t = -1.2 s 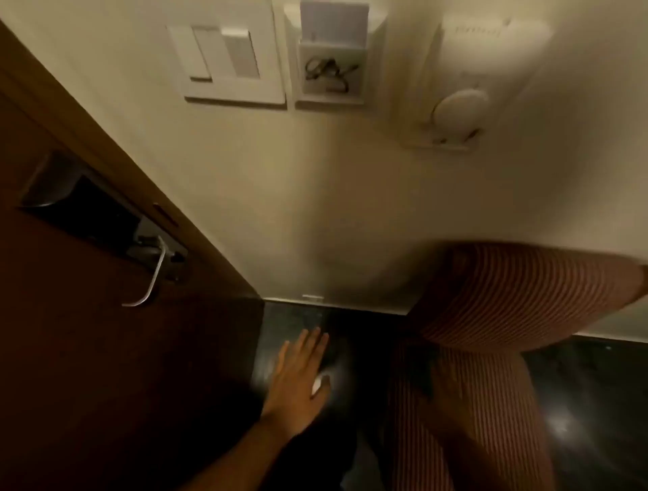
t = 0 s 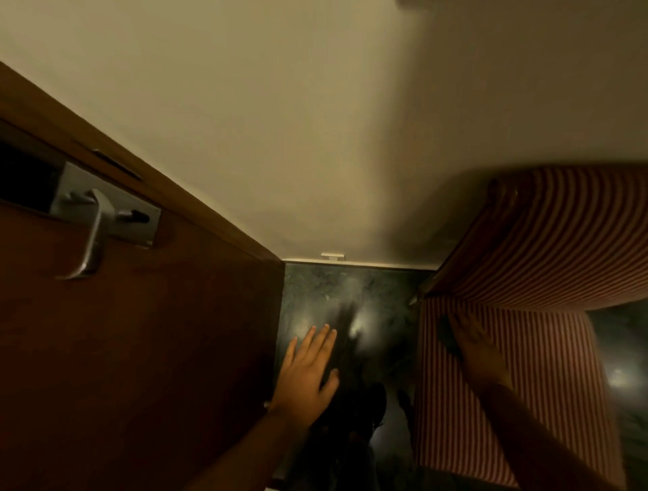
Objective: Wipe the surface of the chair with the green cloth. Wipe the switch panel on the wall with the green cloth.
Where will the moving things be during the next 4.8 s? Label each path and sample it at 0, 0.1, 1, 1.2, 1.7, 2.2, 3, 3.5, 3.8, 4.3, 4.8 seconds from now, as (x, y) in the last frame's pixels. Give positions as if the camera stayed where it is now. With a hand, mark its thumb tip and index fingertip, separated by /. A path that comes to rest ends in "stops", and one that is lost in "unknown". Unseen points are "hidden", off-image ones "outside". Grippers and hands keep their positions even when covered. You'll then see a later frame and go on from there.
green cloth: (454, 334) (450, 333) outside outside outside outside outside outside outside outside outside
left hand: (336, 368)/(333, 327) (336, 356)/(332, 311) unknown
right hand: (463, 351)/(456, 312) (464, 359)/(453, 314) (284, 98)/outside (269, 26)/outside outside (310, 16)/outside outside outside outside outside outside

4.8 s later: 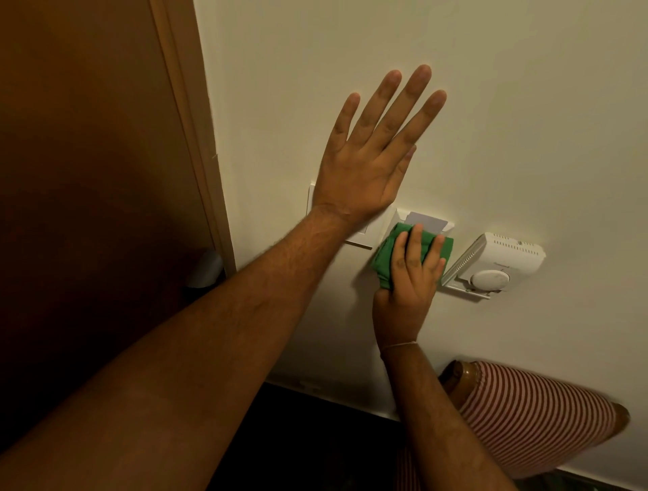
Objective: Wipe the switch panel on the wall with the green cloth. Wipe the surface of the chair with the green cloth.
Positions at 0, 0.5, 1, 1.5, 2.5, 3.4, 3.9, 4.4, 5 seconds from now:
green cloth: (410, 255) (408, 256) (413, 259) (382, 259) (405, 249) (403, 256) (422, 267) (414, 326) outside
left hand: (401, 137)/(425, 81) (402, 136)/(424, 81) (400, 136)/(423, 81) (401, 137)/(424, 81) (397, 138)/(427, 82) (396, 139)/(424, 81) (398, 139)/(426, 83) (366, 336)/(361, 293) (365, 476)/(361, 435)
right hand: (402, 272)/(411, 232) (399, 272)/(409, 234) (401, 266)/(407, 237) (370, 270)/(374, 238) (391, 259)/(403, 230) (389, 265)/(400, 235) (409, 275)/(420, 246) (399, 338)/(410, 306) outside/(427, 479)

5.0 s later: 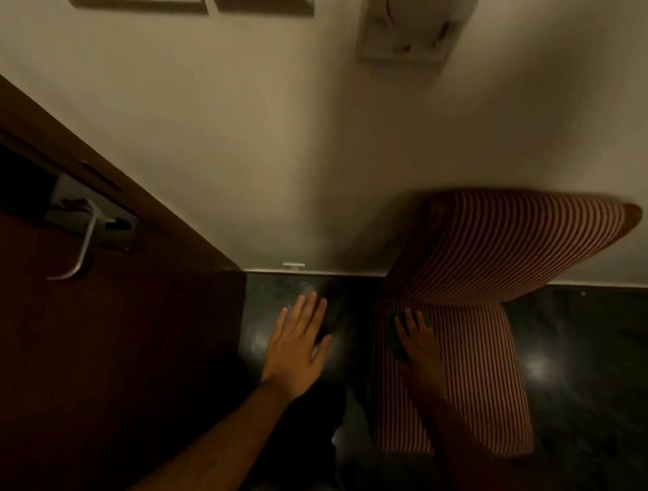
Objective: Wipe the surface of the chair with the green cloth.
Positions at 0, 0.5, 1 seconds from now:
left hand: (327, 336)/(320, 299) (347, 357)/(341, 325) (353, 345)/(348, 315)
right hand: (405, 364)/(399, 323) (415, 355)/(407, 324) (409, 349)/(407, 319)

